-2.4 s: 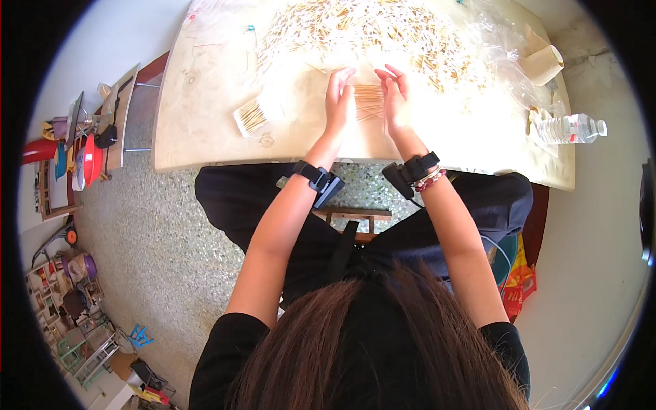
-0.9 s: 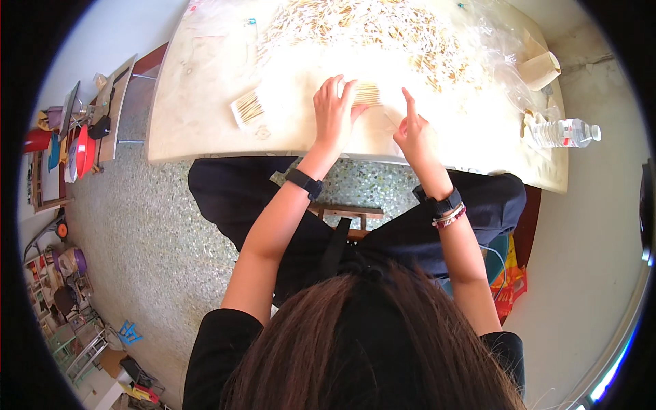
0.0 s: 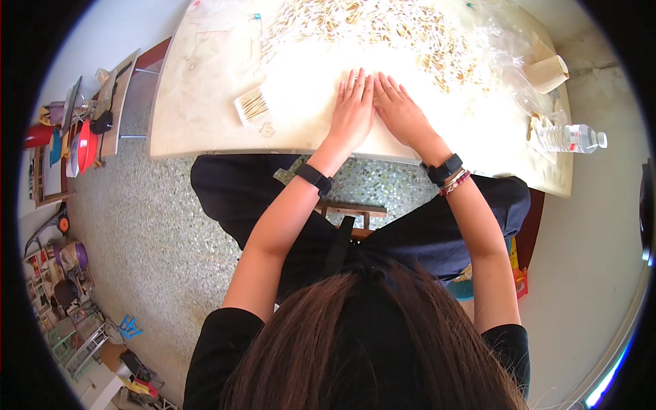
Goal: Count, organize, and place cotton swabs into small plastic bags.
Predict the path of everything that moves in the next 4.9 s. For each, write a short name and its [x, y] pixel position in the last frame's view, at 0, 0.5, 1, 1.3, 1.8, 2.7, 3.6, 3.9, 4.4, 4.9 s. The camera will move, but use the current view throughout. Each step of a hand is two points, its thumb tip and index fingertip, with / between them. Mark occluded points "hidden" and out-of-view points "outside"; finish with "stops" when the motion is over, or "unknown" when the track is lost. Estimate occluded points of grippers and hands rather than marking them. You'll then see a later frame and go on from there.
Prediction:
right hand: [378, 106]/[376, 80] [376, 104]/[375, 78] [376, 102]/[375, 76] [375, 105]/[375, 82] [398, 87]/[393, 66] [392, 84]/[390, 65] [373, 133]/[382, 106] [374, 128]/[399, 100] [368, 127]/[396, 98] [369, 128]/[381, 99]

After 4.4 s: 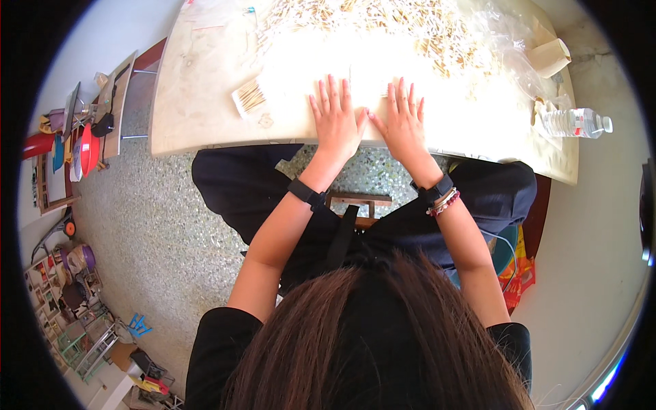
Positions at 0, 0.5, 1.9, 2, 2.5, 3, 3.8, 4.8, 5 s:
bunch of cotton swabs: [369, 81] [370, 85] [370, 84] [370, 85] [370, 85] [370, 85] [372, 93] [373, 103] [373, 104]
left hand: [366, 110]/[344, 79] [365, 111]/[359, 86] [367, 114]/[368, 84] [369, 114]/[370, 83] [366, 104]/[362, 76] [351, 86]/[345, 67] [345, 83]/[346, 69] [366, 112]/[370, 98] [366, 112]/[370, 101]
right hand: [369, 114]/[396, 84] [369, 115]/[380, 86] [364, 107]/[374, 75] [365, 107]/[374, 75] [367, 110]/[374, 79] [390, 91]/[397, 67] [401, 82]/[406, 68] [384, 110]/[377, 95] [384, 112]/[378, 101]

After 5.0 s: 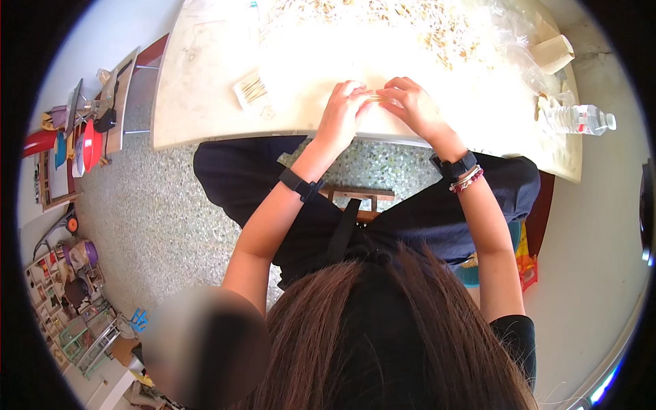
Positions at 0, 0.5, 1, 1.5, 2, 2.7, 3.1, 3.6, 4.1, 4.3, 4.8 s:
bunch of cotton swabs: [375, 96] [374, 99] [373, 101] [378, 104] [373, 102] [371, 122] [368, 131] [373, 132] [380, 125] [382, 124] [381, 141]
left hand: [368, 104]/[372, 94] [367, 108]/[372, 102] [366, 111]/[372, 102] [365, 111]/[373, 104] [366, 109]/[371, 102] [361, 137]/[371, 129] [364, 125]/[362, 123] [370, 122]/[365, 123] [378, 123]/[374, 119] [379, 126]/[372, 116] [375, 129]/[369, 124]
right hand: [386, 104]/[381, 94] [386, 106]/[381, 99] [386, 110]/[383, 102] [390, 113]/[391, 108] [371, 102]/[386, 105] [382, 116]/[390, 145] [372, 126]/[381, 152] [375, 123]/[379, 151] unknown

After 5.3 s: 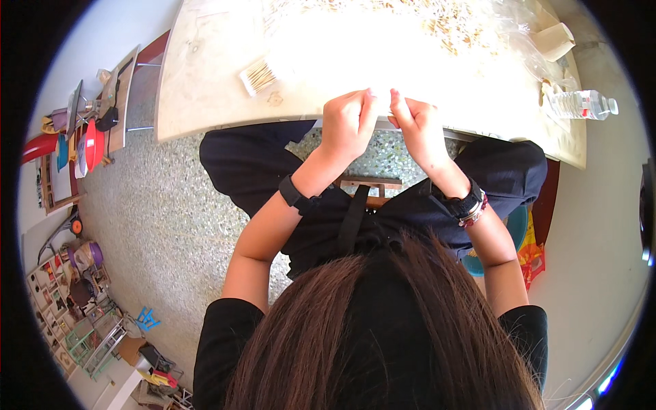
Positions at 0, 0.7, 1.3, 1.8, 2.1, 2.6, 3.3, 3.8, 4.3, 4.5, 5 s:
bunch of cotton swabs: [383, 105] [383, 112] [388, 107] [393, 108] [384, 121] [395, 100] [398, 107] [392, 108] [381, 107] [379, 105] [385, 105]
small clear plastic bag of swabs: [259, 76] [259, 76] [259, 76] [259, 76] [256, 75] [356, 91] [377, 100] [372, 102] [373, 100] [376, 98] [379, 100]
left hand: [374, 90]/[372, 109] [381, 97]/[371, 109] [380, 99]/[371, 109] [325, 58]/[309, 59] [289, 67]/[280, 70] [387, 104]/[382, 102] [376, 99]/[385, 78] [384, 117]/[383, 100] [385, 120]/[382, 110] [385, 119]/[384, 108] [369, 99]/[368, 73]
right hand: [391, 90]/[399, 124] [389, 98]/[393, 128] [392, 100]/[400, 131] [399, 99]/[401, 125] [394, 110]/[398, 135] [404, 93]/[405, 111] [404, 100]/[409, 113] [400, 101]/[405, 113] [386, 101]/[392, 112] [388, 94]/[392, 103] [401, 95]/[405, 106]

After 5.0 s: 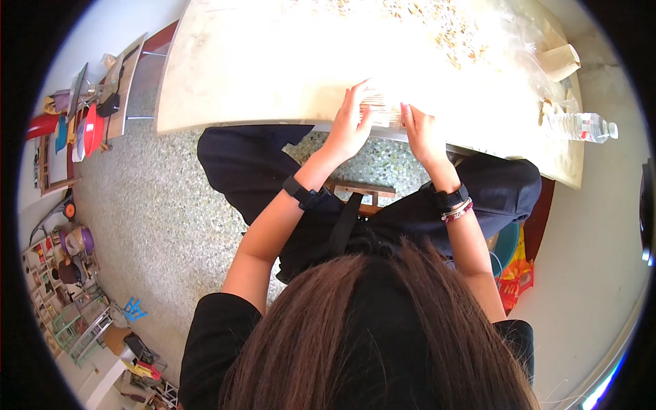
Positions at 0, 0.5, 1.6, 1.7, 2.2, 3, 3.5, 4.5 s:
small clear plastic bag of swabs: [379, 110] [374, 108] [376, 113] [376, 112] [371, 111] [372, 111] [381, 113] [374, 90]
left hand: [370, 107]/[371, 82] [372, 112]/[367, 78] [369, 108]/[356, 77] [369, 108]/[357, 77] unknown
right hand: [401, 106]/[404, 117] [388, 112]/[392, 118] [396, 115]/[392, 112] [396, 114]/[392, 111] [392, 118]/[393, 110] [392, 120]/[393, 112] [400, 117]/[401, 110] [362, 68]/[366, 69]

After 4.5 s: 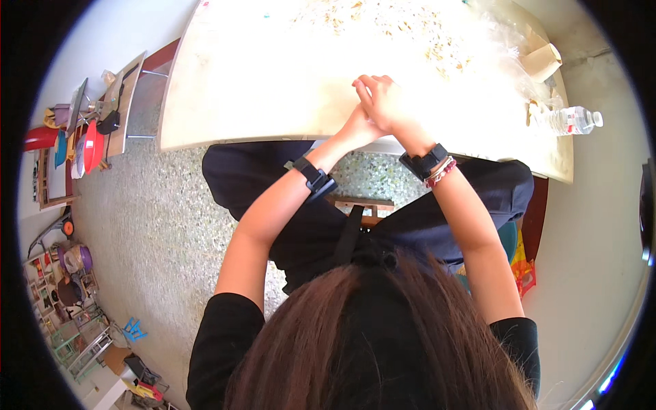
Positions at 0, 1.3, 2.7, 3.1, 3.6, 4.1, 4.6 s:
small clear plastic bag of swabs: [369, 105] [385, 114] stops
left hand: [399, 126]/[393, 99] [384, 100]/[393, 99] [368, 117]/[366, 113] [366, 115]/[366, 108] stops
right hand: [356, 85]/[360, 86] [390, 102]/[395, 85] [404, 117]/[404, 111] [411, 113]/[411, 109] [404, 112]/[406, 110] [401, 113]/[404, 106] [396, 113]/[399, 105]

